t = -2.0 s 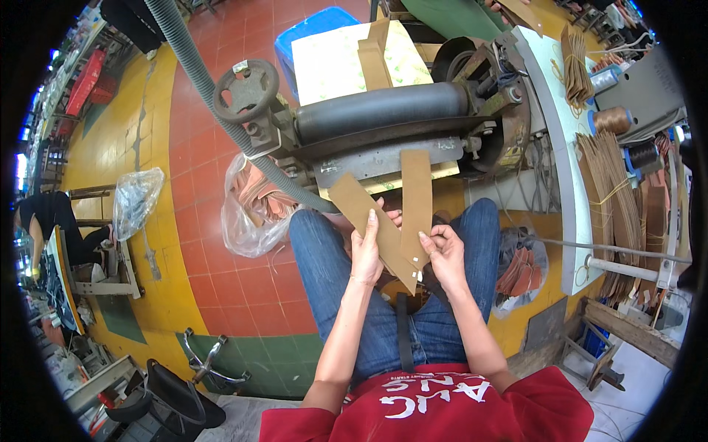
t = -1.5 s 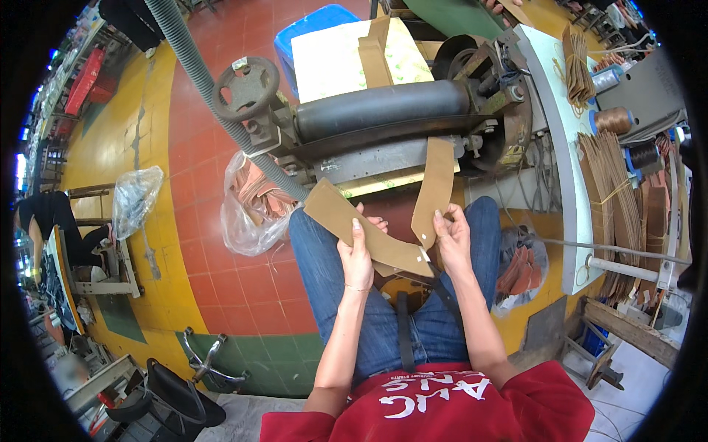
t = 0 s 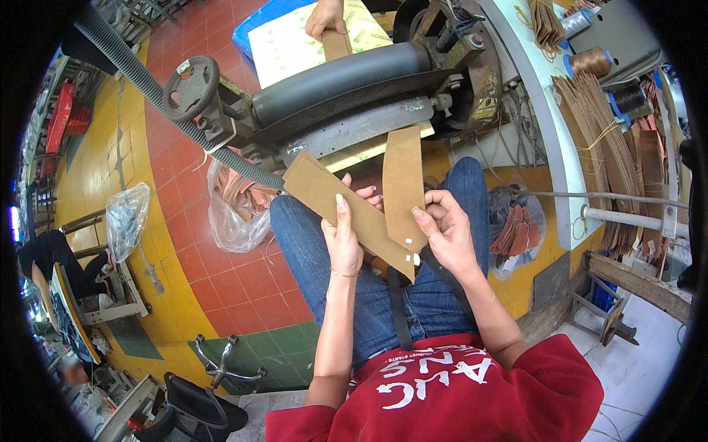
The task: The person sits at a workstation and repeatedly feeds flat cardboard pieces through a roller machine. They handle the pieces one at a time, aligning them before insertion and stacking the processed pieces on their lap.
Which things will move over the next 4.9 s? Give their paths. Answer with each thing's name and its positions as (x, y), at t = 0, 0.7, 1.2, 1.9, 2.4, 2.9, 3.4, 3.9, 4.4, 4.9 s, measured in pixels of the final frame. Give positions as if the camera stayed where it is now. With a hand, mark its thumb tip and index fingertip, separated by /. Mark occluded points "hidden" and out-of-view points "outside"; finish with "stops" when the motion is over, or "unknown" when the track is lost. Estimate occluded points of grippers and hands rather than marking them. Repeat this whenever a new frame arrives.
brown cardboard strip: (403, 188) (400, 196) (403, 177) (340, 45) (340, 45) (340, 45) (340, 45) (340, 45) hidden hidden
brown cardboard strip: (347, 212) (337, 208) (331, 222) (371, 208) (395, 175) (386, 148) (327, 44) (327, 44) hidden hidden
brown cardboard strip: hidden hidden hidden (349, 218) (350, 216) (351, 216) (367, 195) (378, 140) (335, 43) (335, 43)
left hand: (338, 196)/(347, 177) (328, 197)/(336, 178) (325, 209)/(336, 192) (340, 194)/(358, 190) (327, 195)/(349, 181) (329, 198)/(353, 185) (364, 186)/(378, 175) (363, 219)/(365, 209) (359, 225)/(359, 218) (406, 221)/(402, 209)
right hand: (417, 210)/(420, 203) (422, 212)/(421, 206) (420, 192)/(420, 187) (400, 223)/(396, 216) (425, 182)/(420, 179) (413, 148)/(401, 143) (397, 220)/(390, 219) (398, 141)/(397, 137) (410, 225)/(404, 223) (519, 217)/(518, 209)

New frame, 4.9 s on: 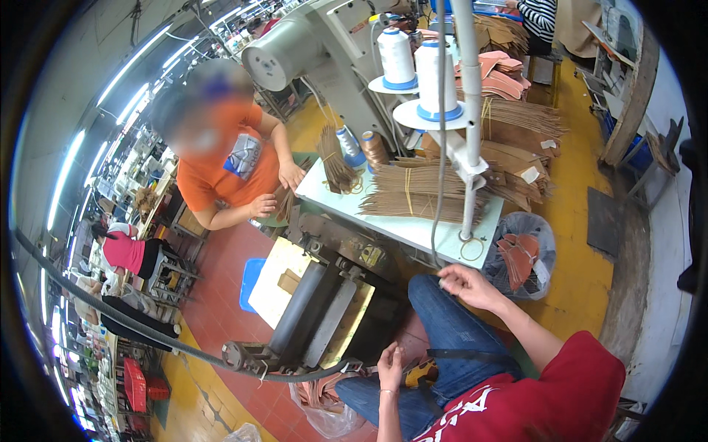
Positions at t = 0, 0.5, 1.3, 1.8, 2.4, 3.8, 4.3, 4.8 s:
brown cardboard strip: (290, 282) (290, 282) (290, 282) (314, 275) (315, 274) (272, 231) (284, 168) (284, 168)
left hand: (399, 348)/(396, 341) (435, 312)/(426, 302) (385, 383)/(371, 382) (381, 385)/(373, 386) (381, 386)/(374, 387) (379, 386)/(372, 388) (384, 363)/(372, 354) (407, 224)/(412, 158)
right hand: (442, 286)/(442, 280) (454, 319)/(453, 308) (256, 307)/(256, 291) (303, 290)/(299, 256) (301, 287)/(299, 277) (249, 232)/(247, 238) (275, 260)/(276, 251) (441, 310)/(436, 307)

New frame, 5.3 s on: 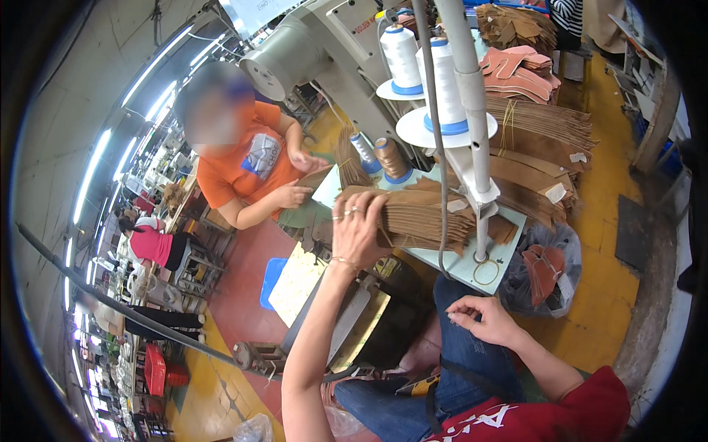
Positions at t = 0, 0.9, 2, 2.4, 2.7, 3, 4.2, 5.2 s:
bundle of brown cardboard strips: (409, 224) (332, 339) (378, 368) (376, 372) (370, 359) (384, 355) (376, 381) (370, 384)
banded bundle of brown cardboard strips: (415, 201) (338, 315) (394, 347) (385, 344) (375, 329) (380, 309) (408, 225) (413, 223)
yellow rubber band: hidden hidden (383, 370) (375, 367) (368, 354) (374, 330) (390, 396) (373, 390)
left hand: (392, 246)/(385, 195) (339, 341)/(357, 320) (397, 370)/(388, 362) (390, 374)/(385, 362) (382, 362)/(370, 347) (395, 374)/(391, 353) (376, 393)/(380, 373) (362, 384)/(379, 374)
right hand: (454, 317)/(451, 312) (375, 377)/(372, 308) (404, 379)/(401, 334) (411, 362)/(384, 337) (392, 349)/(374, 324) (395, 325)/(373, 306) (405, 222)/(407, 202) (391, 386)/(379, 379)

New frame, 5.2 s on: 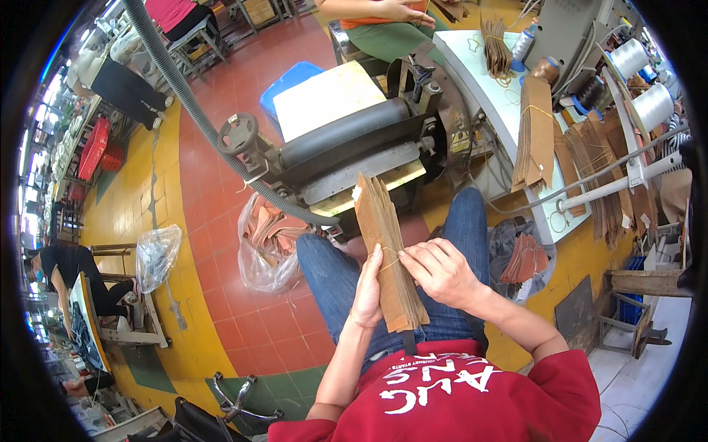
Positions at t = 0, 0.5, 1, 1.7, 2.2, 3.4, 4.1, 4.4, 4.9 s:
bundle of brown cardboard strips: (387, 254) (396, 255) (363, 255) (321, 250) (363, 283) (384, 295) (355, 270) (351, 256) (353, 263)
yellow rubber band: (392, 263) (401, 269) (391, 299) (457, 261) (511, 78) hidden hidden hidden hidden
left hand: (375, 248)/(396, 246) (378, 250)/(401, 246) (340, 244)/(371, 237) (301, 262)/(309, 233) (350, 281)/(372, 269) (368, 256)/(417, 256) (351, 259)/(373, 251) (375, 256)/(372, 247) (365, 260)/(368, 247)
right hand: (416, 270)/(409, 254) (421, 269)/(419, 264) (420, 323)/(447, 313) (461, 265)/(459, 276) (503, 96)/(511, 94) (405, 254)/(385, 254) (410, 244)/(410, 220) (392, 292)/(390, 256) (416, 257)/(404, 264)

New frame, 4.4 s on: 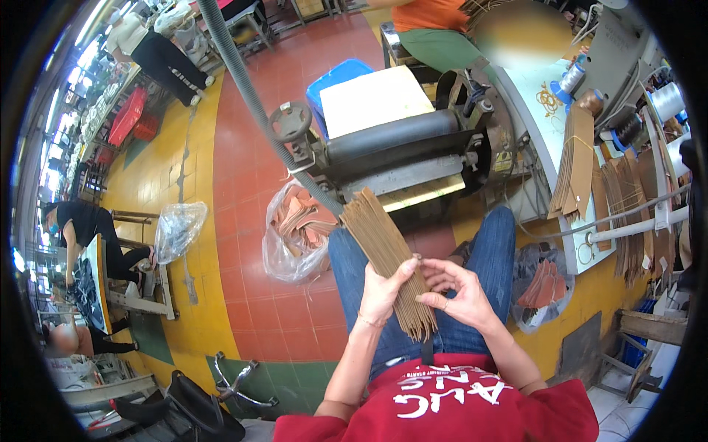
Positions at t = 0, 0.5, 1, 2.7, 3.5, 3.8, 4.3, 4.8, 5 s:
bundle of brown cardboard strips: (387, 260) (388, 266) (366, 266) (390, 262) (393, 264) (389, 265) (385, 267) (388, 270) (385, 275)
brown cardboard strip: hidden (432, 258) (406, 253) hidden hidden hidden hidden hidden hidden
brown cardboard strip with white label: hidden hidden (369, 270) (392, 266) (408, 259) (409, 262) (426, 257) (431, 256) (483, 239)
left hand: (411, 262)/(408, 253) (401, 266)/(404, 253) (368, 281)/(381, 245) (377, 257)/(407, 228) (405, 266)/(407, 244) (411, 276)/(409, 252) (410, 277)/(409, 257) (406, 275)/(407, 259) (379, 273)/(381, 254)
right hand: (423, 300)/(425, 265) (449, 269)/(436, 274) (445, 278)/(439, 276) (417, 279)/(400, 258) (437, 278)/(439, 270) (434, 286)/(441, 278) (438, 288)/(433, 273) (448, 274)/(442, 284) (486, 250)/(468, 255)

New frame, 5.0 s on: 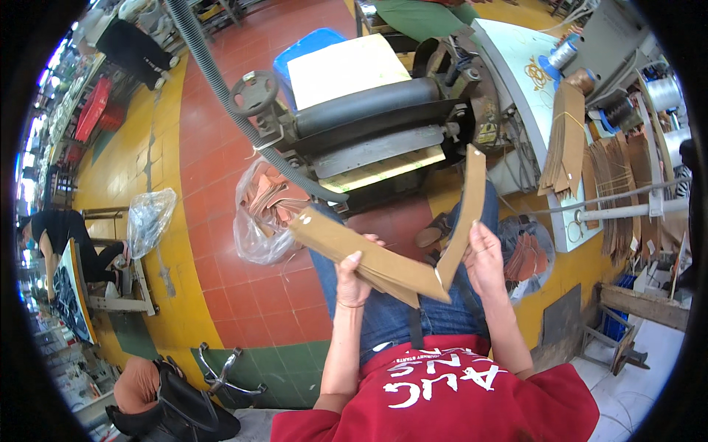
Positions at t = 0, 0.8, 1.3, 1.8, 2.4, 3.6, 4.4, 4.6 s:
bundle of brown cardboard strips: (365, 256) (357, 258) (325, 268) (363, 234) (360, 251) (371, 239) (370, 245) (364, 251)
brown cardboard strip with white label: (469, 215) (450, 198) (459, 198) (392, 183) outside stops
left hand: (359, 255)/(360, 233) (343, 251)/(351, 235) (301, 264)/(303, 237) (368, 238)/(379, 202) (361, 244)/(371, 229) (381, 248)/(394, 234) (362, 246)/(365, 226) (358, 249)/(360, 221)
right hand: (473, 227)/(455, 233) (432, 251)/(437, 218) (439, 259)/(450, 216) (405, 233)/(397, 213) (408, 208)/(405, 206) (324, 58)/(337, 57) (414, 258)/(421, 242) (414, 262)/(414, 255)

